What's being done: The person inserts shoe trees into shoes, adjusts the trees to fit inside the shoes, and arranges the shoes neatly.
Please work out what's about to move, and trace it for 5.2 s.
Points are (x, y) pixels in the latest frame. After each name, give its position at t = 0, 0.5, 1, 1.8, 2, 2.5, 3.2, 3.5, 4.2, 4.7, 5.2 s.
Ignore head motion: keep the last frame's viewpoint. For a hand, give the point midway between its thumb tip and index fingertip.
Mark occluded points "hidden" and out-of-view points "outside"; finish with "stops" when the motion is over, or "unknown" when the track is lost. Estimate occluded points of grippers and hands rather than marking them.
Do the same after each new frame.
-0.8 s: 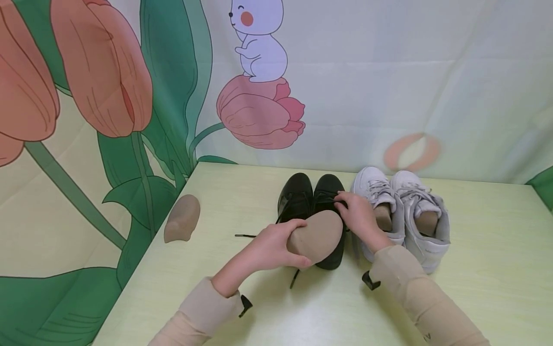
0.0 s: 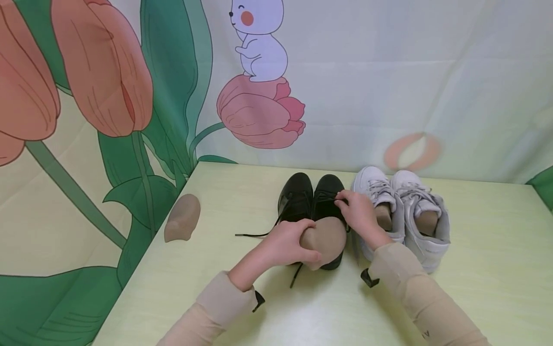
tan shoe tree: (325, 241) (328, 237) (330, 229) (330, 230) (330, 230) (330, 229) (331, 226) stops
left hand: (307, 233) (312, 229) (316, 222) (317, 226) (316, 225) (316, 225) (318, 220) (318, 218) (320, 214) stops

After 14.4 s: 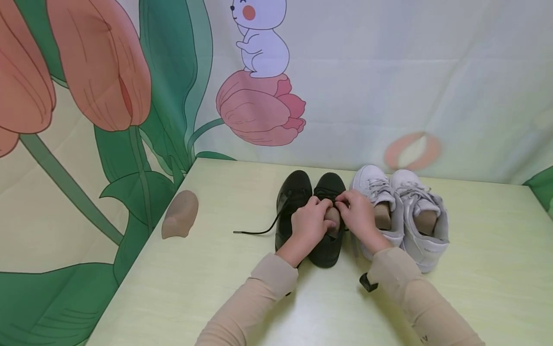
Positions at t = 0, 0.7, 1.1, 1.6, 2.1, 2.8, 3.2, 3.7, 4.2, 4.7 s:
left hand: (321, 209) (321, 211) (320, 212) (318, 207) (315, 208) (317, 208) (316, 208) (315, 208) (313, 211) (311, 214)

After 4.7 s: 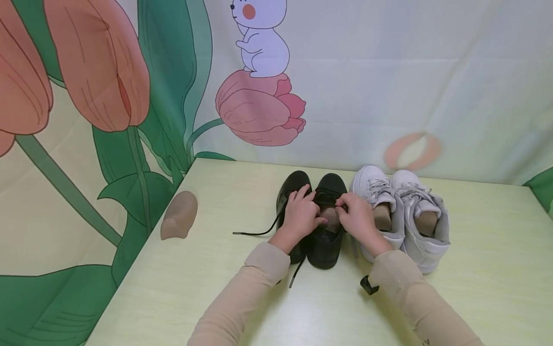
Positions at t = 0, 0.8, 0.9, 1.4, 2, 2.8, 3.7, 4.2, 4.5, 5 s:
left hand: (311, 215) (311, 214) (311, 213) (312, 209) (304, 205) (292, 199) (272, 201) (260, 200) (254, 199) (242, 199)

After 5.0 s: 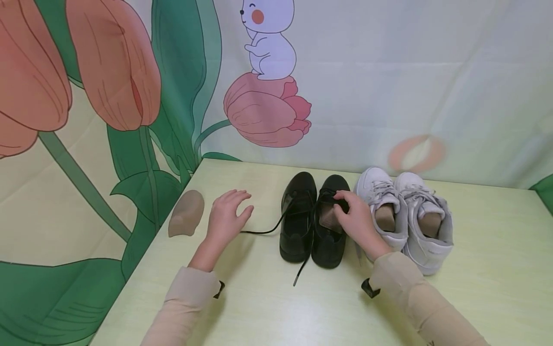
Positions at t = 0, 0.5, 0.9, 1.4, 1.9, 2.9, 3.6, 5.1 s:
left hand: (248, 198) (237, 200) (229, 202) (218, 203) (209, 202) (203, 202) (197, 202) (190, 212)

